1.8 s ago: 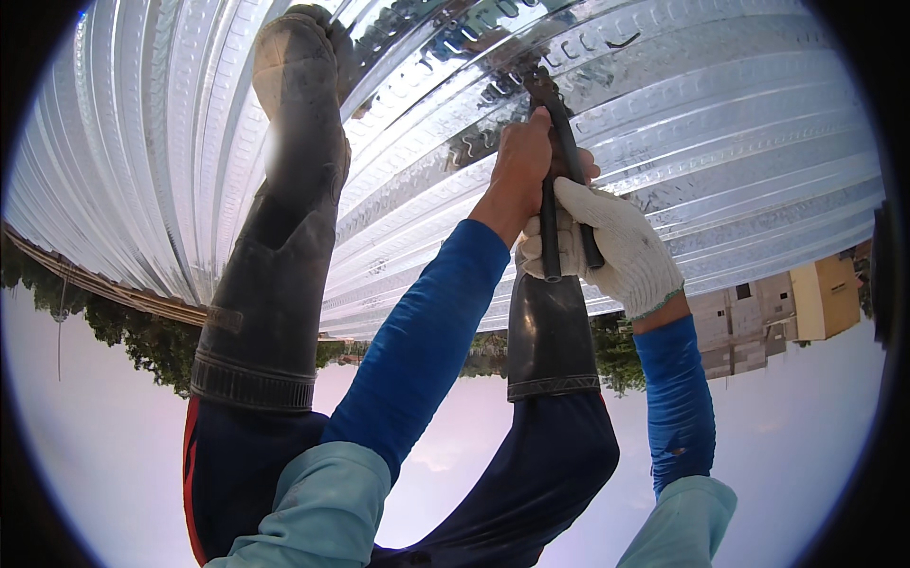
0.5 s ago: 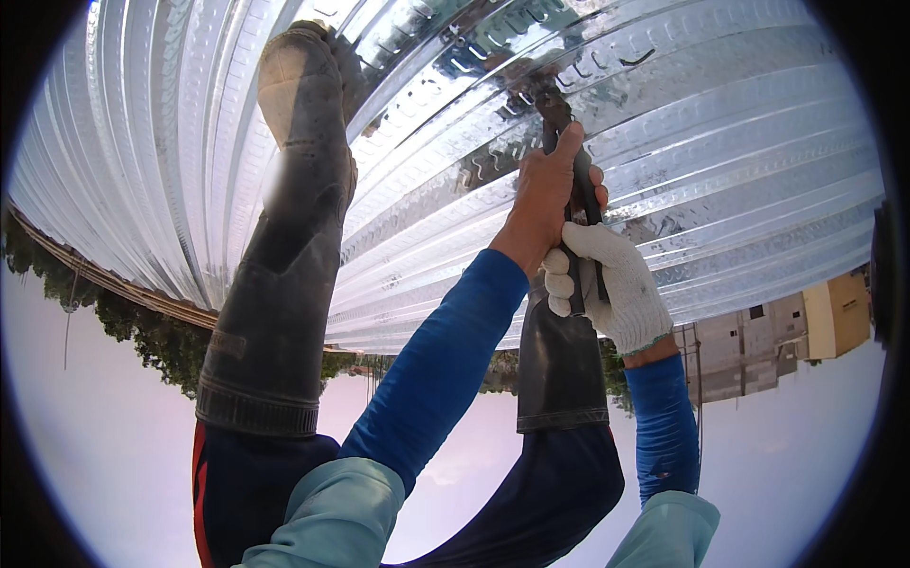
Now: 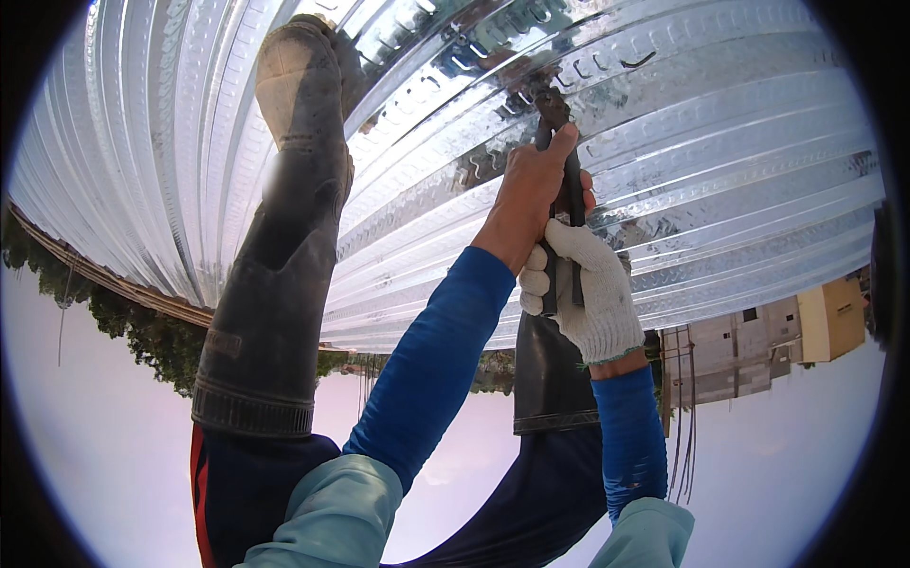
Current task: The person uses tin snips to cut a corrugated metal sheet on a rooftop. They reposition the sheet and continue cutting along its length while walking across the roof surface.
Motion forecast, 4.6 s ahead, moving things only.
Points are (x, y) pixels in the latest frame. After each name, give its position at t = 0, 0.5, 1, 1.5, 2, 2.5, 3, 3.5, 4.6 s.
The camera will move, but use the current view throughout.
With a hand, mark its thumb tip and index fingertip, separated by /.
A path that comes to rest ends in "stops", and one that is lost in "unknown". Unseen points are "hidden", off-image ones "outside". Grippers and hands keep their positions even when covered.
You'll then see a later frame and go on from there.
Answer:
black long-handled pincers: (564, 193) (562, 194) (559, 195) (568, 196) (652, 334) (579, 189) (576, 183) (586, 191) (601, 188)
left hand: (577, 121)/(573, 157) (575, 120)/(572, 159) (578, 123)/(568, 163) (573, 128)/(574, 165) (640, 262)/(662, 303) (563, 136)/(597, 169) (555, 126)/(600, 150) (556, 112)/(593, 137) (558, 115)/(596, 137)
right hand: (564, 223)/(550, 232) (561, 227)/(548, 236) (555, 226)/(540, 239) (573, 227)/(555, 232) (633, 388)/(629, 382) (603, 234)/(599, 246) (592, 212)/(597, 232) (576, 225)/(568, 229) (611, 217)/(602, 227)

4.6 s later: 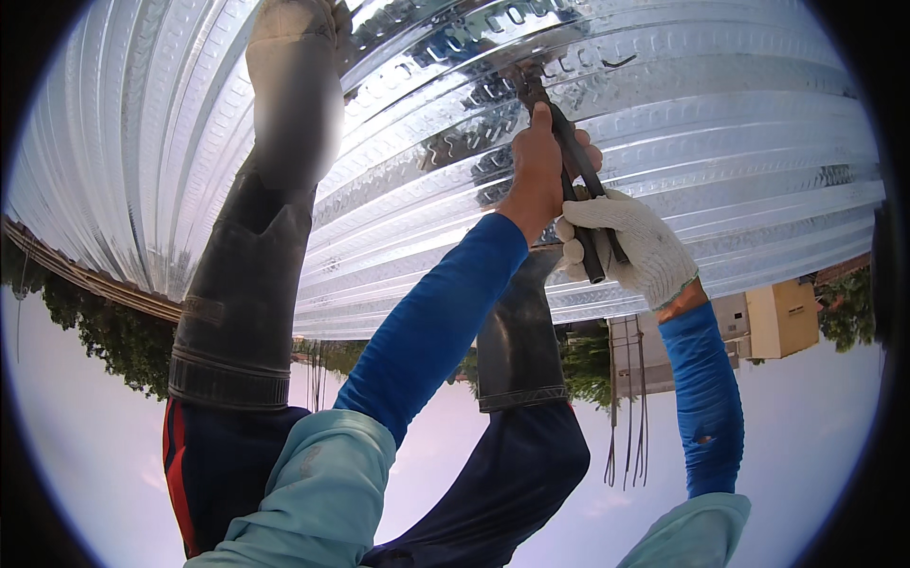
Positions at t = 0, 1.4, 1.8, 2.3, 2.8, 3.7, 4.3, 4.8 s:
black long-handled pincers: (573, 173) (429, 105) (432, 91) (433, 87) (487, 160) (498, 169) (465, 128) (531, 183)
left hand: (536, 104)/(570, 127) (460, 115)/(448, 104) (452, 103)/(435, 97) (452, 89)/(442, 73) (510, 128)/(494, 126) (514, 148)/(499, 154) (470, 133)/(452, 119) (555, 127)/(529, 149)
right hand: (584, 199)/(573, 209) (399, 109)/(392, 108) (391, 96)/(389, 92) (372, 81)/(390, 80) (480, 180)/(479, 199) (477, 197)/(478, 212) (422, 149)/(409, 159) (525, 214)/(528, 225)

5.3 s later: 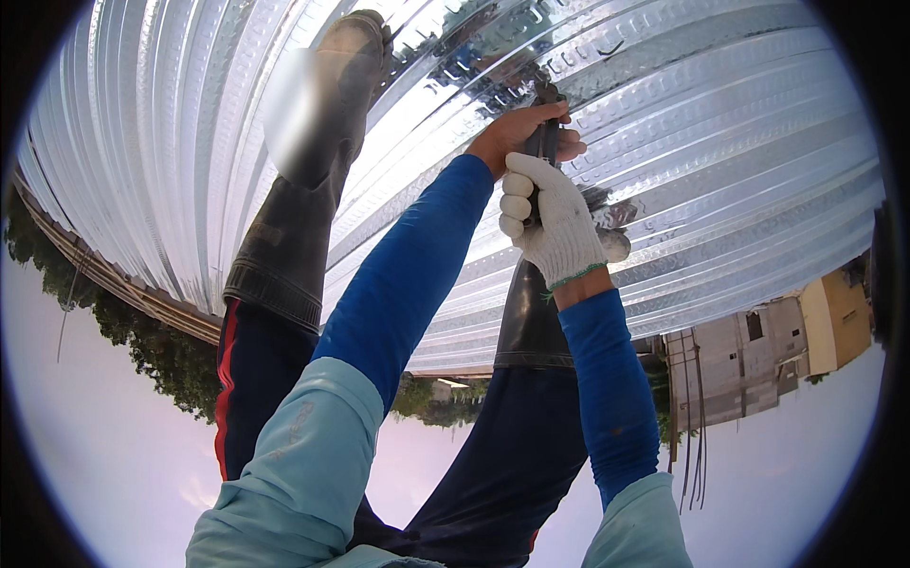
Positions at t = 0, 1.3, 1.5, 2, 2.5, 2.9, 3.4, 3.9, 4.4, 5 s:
black long-handled pincers: (543, 149) (478, 165) (503, 166) (513, 154) (523, 149) (524, 157) (517, 162) (534, 158) (582, 193) (584, 158)
left hand: (563, 104)/(563, 119) (502, 135)/(489, 140) (529, 134)/(511, 136) (506, 116)/(501, 115) (528, 122)/(513, 116) (558, 131)/(522, 138) (549, 124)/(524, 139) (541, 124)/(539, 150) (484, 287)/(474, 271) (506, 239)/(487, 229)
right hand: (517, 165)/(521, 172) (471, 185)/(456, 186) (499, 181)/(481, 183) (538, 189)/(519, 185) (541, 171)/(520, 166) (532, 173)/(509, 179) (526, 171)/(511, 181) (516, 172)/(516, 171) (559, 225)/(552, 219) (587, 205)/(561, 159)

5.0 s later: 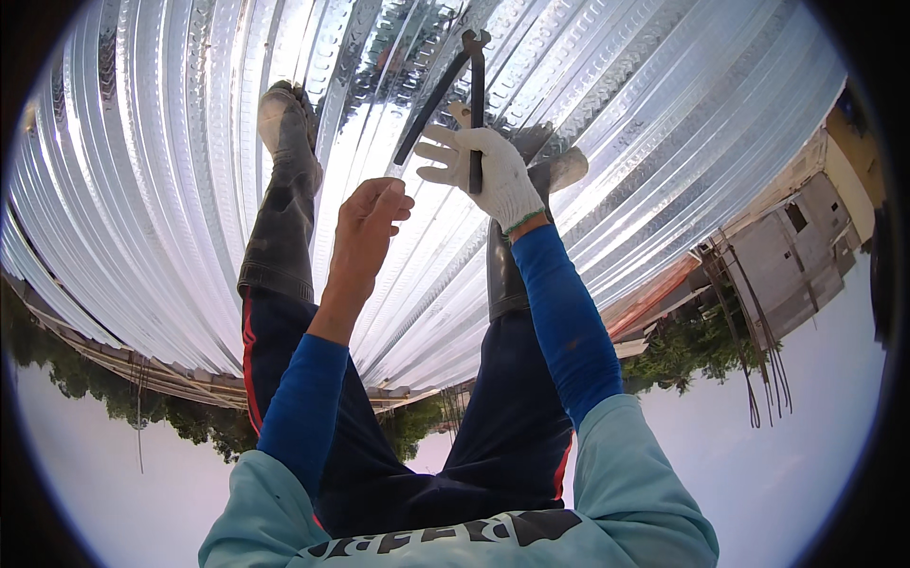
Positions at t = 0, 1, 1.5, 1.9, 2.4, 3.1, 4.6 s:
black long-handled pincers: (459, 102) (529, 175) (523, 160) (530, 145) stops
left hand: (400, 183)/(403, 187) (515, 172)/(518, 182) (513, 159)/(521, 169) (519, 144)/(528, 152) (523, 147)/(529, 156) (541, 139)/(538, 148) (536, 123)/(536, 153)
right hand: (471, 134)/(451, 113) (547, 187)/(542, 195) (528, 176)/(528, 175) (541, 157)/(548, 155) (531, 145)/(543, 148) (534, 131)/(546, 140) (544, 135)/(561, 152)

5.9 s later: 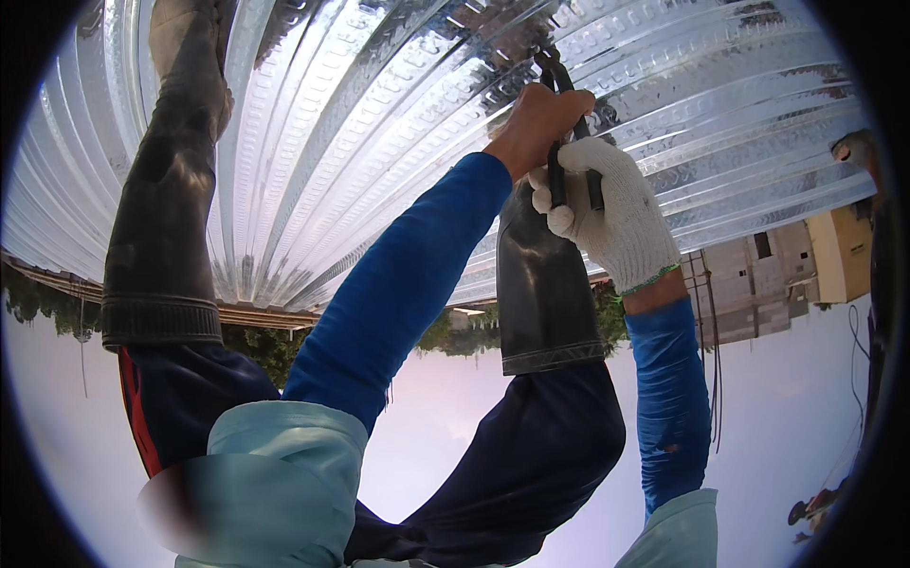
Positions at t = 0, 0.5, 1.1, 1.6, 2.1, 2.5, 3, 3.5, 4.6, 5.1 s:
black long-handled pincers: (567, 131) (556, 128) (575, 118) (562, 121) (560, 125) (550, 128) (538, 119) (551, 130) (545, 128) (506, 106)
left hand: (589, 114)/(570, 125) (580, 112)/(565, 130) (590, 69)/(570, 111) (581, 85)/(569, 107) (578, 89)/(567, 112) (577, 89)/(558, 117) (572, 80)/(556, 101) (576, 74)/(570, 90) (565, 78)/(535, 119) (496, 93)/(508, 107)
right hand: (585, 146)/(559, 158) (545, 146)/(556, 162) (614, 152)/(600, 128) (576, 155)/(566, 136) (564, 154)/(553, 143) (571, 137)/(560, 149) (535, 149)/(549, 137) (556, 143)/(555, 137) (568, 156)/(562, 168) (502, 129)/(496, 126)

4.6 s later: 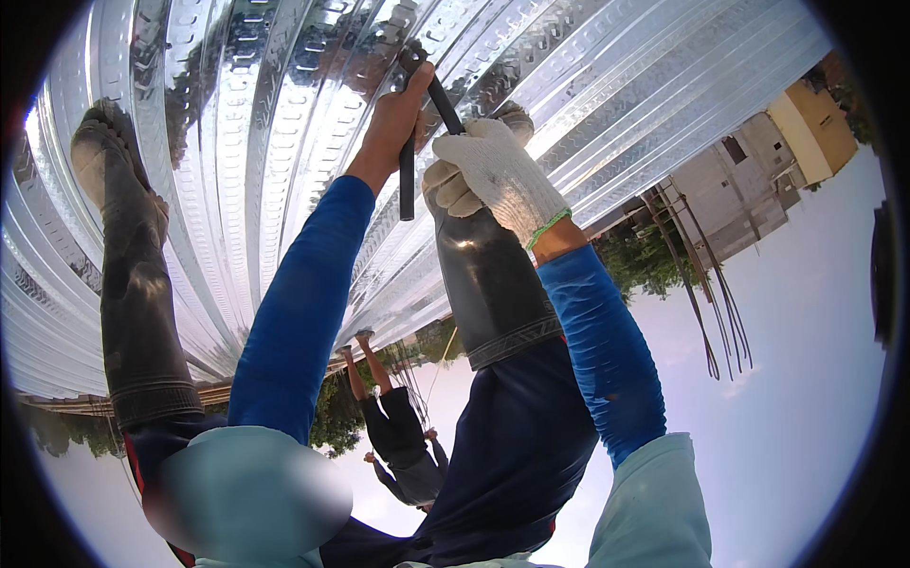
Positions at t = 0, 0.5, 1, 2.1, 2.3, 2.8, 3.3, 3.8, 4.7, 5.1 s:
black long-handled pincers: (424, 125) (384, 120) (453, 198) (295, 379) (256, 382) (136, 381) (93, 378) hidden hidden (51, 138)
left hand: (430, 69)/(420, 119) (372, 112)/(392, 118) (429, 181)/(422, 200) (351, 378)/(347, 353) (277, 390)/(292, 377) (159, 412)/(188, 403) (66, 394)/(147, 397) (44, 330)/(99, 336) unknown
right hand: (448, 143)/(445, 157) (381, 144)/(381, 141) (486, 232)/(466, 232) (365, 442)/(361, 400) (317, 512)/(285, 457) outside (188, 560)/(186, 469) unknown

